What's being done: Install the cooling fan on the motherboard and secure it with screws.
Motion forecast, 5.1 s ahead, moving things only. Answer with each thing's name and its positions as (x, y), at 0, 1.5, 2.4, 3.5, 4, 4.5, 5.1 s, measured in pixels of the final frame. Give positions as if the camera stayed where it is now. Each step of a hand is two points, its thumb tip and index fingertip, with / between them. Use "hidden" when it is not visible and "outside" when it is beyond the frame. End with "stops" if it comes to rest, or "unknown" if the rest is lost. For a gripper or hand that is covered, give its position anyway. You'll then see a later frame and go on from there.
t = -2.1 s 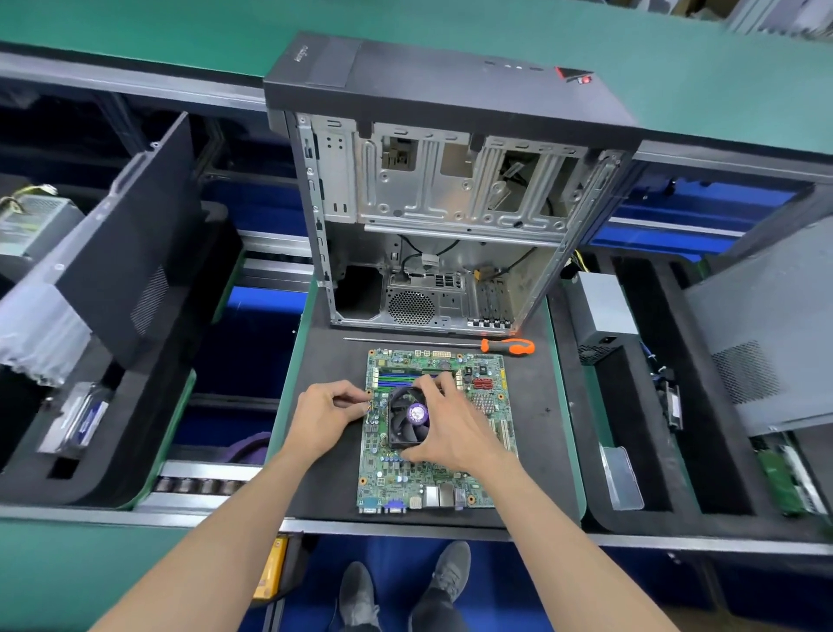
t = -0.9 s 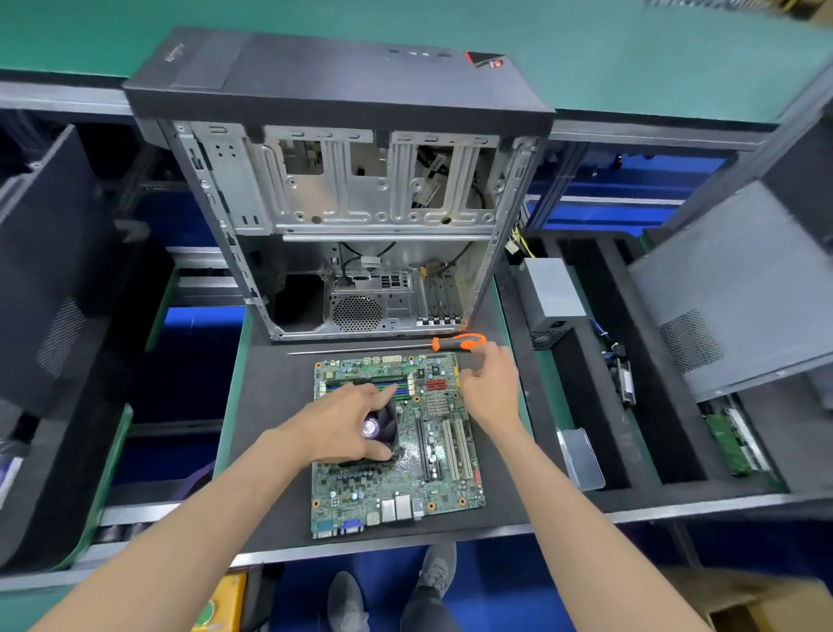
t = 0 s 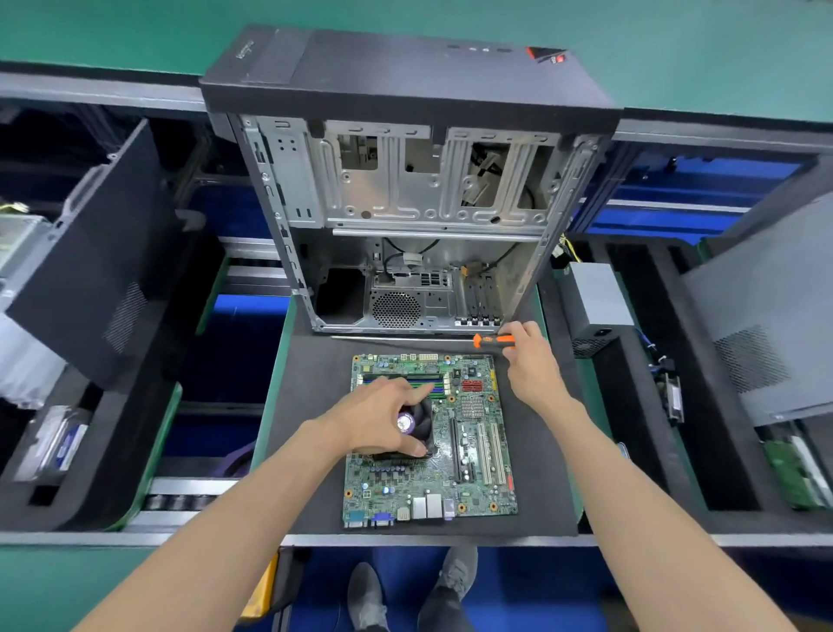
orange-handled screwdriver: (471, 341) (510, 296) (486, 298) (469, 313) (494, 328) (473, 333) (464, 332)
left hand: (425, 448)/(430, 379) (428, 444)/(422, 379) (433, 357)/(446, 301) (449, 441)/(437, 421) (447, 442)/(443, 414) stops
right hand: (515, 349)/(503, 334) (462, 342)/(461, 372) (445, 346)/(449, 376) (458, 257)/(477, 244) (491, 269)/(520, 262) (485, 295)/(477, 288) (454, 273)/(475, 266)

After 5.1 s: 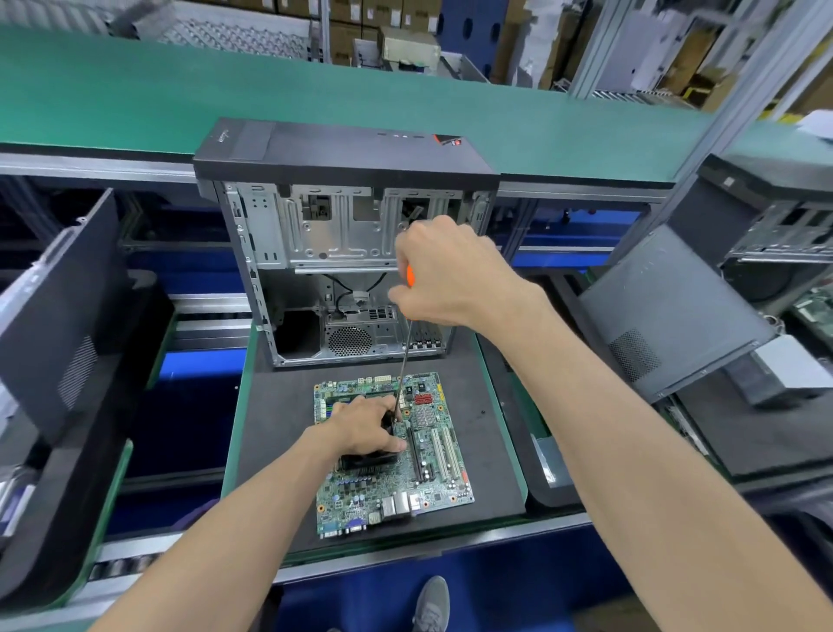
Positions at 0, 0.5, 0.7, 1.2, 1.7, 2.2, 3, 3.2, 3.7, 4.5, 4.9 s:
orange-handled screwdriver: (410, 322) (412, 318) (418, 312) (352, 348) (337, 356) (334, 361) (331, 371) (322, 372) (319, 379) (307, 397) (309, 397)
left hand: (406, 439)/(397, 419) (407, 443)/(396, 402) (365, 427)/(373, 396) (342, 465)/(340, 461) (342, 465)/(339, 461) (340, 461)/(339, 457) (336, 462)/(337, 464) (336, 462)/(336, 462) (335, 467)/(334, 462) (331, 470)/(328, 469) (331, 471)/(328, 469)
right hand: (399, 282)/(413, 275) (407, 282)/(406, 265) (418, 277)/(415, 261) (350, 304)/(347, 293) (336, 316)/(333, 304) (331, 319)/(328, 307) (321, 329)/(326, 319) (308, 328)/(307, 304) (301, 327)/(319, 314) (290, 357)/(287, 330) (296, 356)/(287, 330)

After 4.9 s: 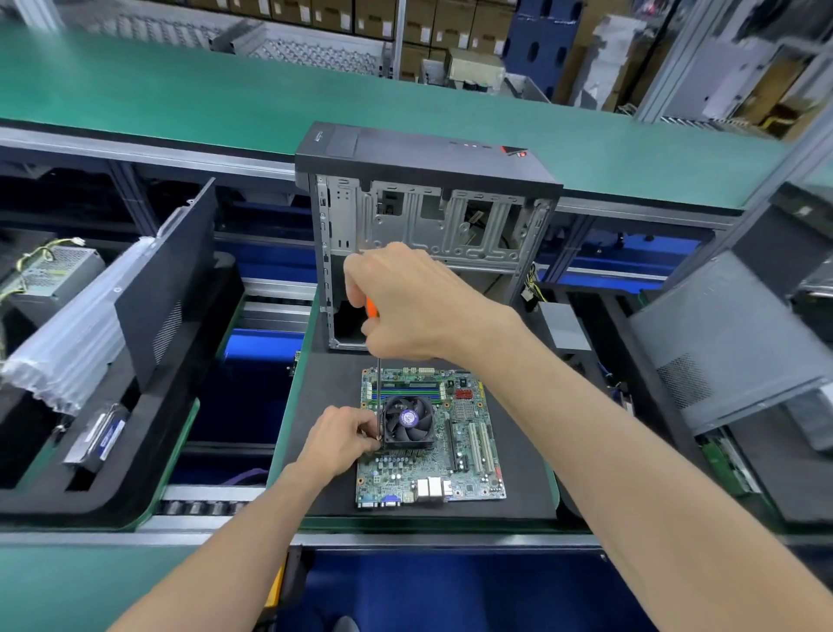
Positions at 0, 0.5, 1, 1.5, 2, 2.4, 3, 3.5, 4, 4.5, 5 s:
orange-handled screwdriver: (379, 357) (399, 353) (400, 351) (405, 313) (400, 317) (388, 321) (381, 315) (388, 310) (382, 317) (382, 311) (375, 316)
left hand: (374, 445)/(373, 442) (376, 441)/(379, 446) (370, 440)/(376, 442) (373, 411)/(378, 406) (377, 417)/(380, 409) (378, 412)/(378, 406) (379, 412)/(377, 410) (380, 411)/(377, 406) (371, 418)/(376, 413) (375, 417)/(376, 412) (367, 414)/(376, 413)
right hand: (371, 320)/(367, 297) (378, 307)/(394, 287) (382, 300)/(397, 287) (405, 283)/(409, 274) (401, 286)/(402, 276) (388, 284)/(393, 271) (380, 285)/(371, 263) (371, 262)/(391, 253) (375, 278)/(376, 261) (368, 264)/(383, 254) (374, 283)/(365, 253)

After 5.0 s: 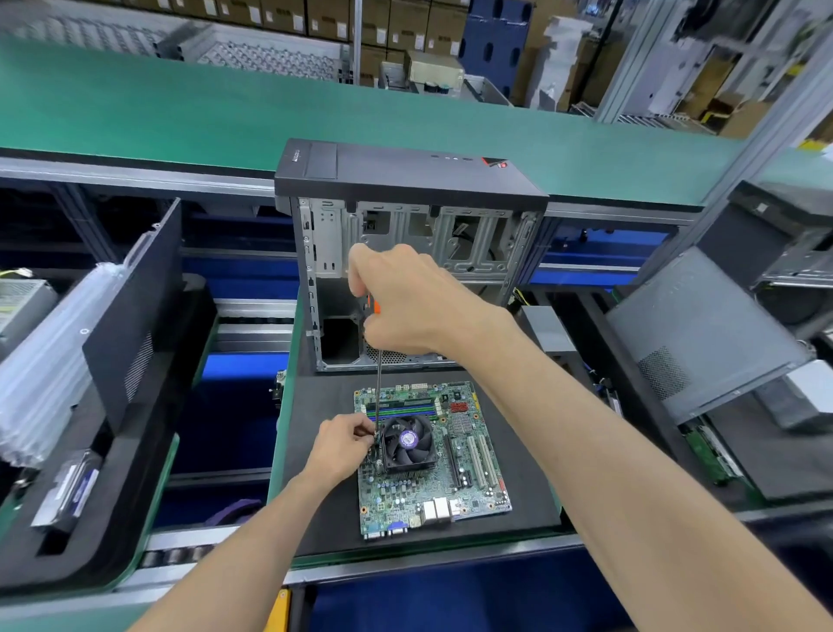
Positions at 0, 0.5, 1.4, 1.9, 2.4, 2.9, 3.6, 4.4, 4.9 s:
orange-handled screwdriver: (380, 349) (397, 341) (488, 356) (493, 367) (486, 373) (489, 377) (488, 374) (487, 370) (497, 366)
left hand: (366, 439)/(375, 437) (364, 444)/(371, 441) (448, 443)/(451, 445) (439, 448)/(443, 454) (440, 459)/(438, 454) stops
right hand: (377, 314)/(365, 284) (399, 311)/(392, 285) (488, 317)/(488, 294) (487, 326)/(499, 314) (473, 324)/(499, 321) (489, 335)/(496, 324) (474, 318)/(496, 311) (492, 346)/(481, 323) (483, 314)/(512, 304)

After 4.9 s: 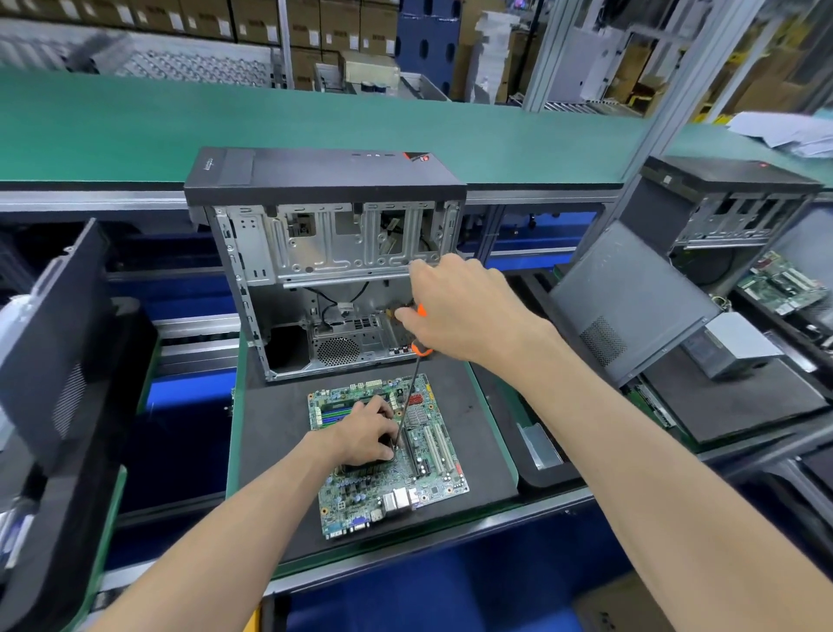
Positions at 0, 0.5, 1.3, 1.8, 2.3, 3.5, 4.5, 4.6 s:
right hand: (402, 302)/(428, 290) (409, 330)/(398, 310) (399, 304)/(421, 295) (414, 328)/(406, 303) (408, 320)/(413, 303) (404, 316)/(420, 300) (414, 314)/(425, 304) (409, 301)/(436, 297)

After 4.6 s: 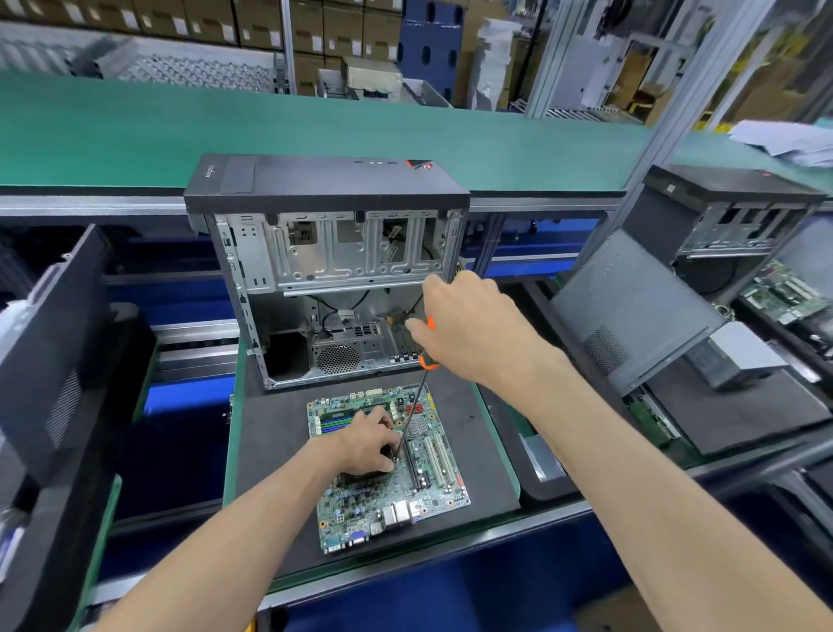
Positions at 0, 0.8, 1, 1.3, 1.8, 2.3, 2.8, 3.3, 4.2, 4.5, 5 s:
right hand: (411, 313)/(439, 309) (416, 330)/(427, 322) (415, 326)/(430, 312) (428, 326)/(441, 322) (429, 322)/(451, 325) (433, 307)/(459, 318) (439, 301)/(461, 309) (427, 309)/(455, 309) (421, 313)/(441, 311) (427, 317)/(445, 316) (435, 301)/(455, 308)

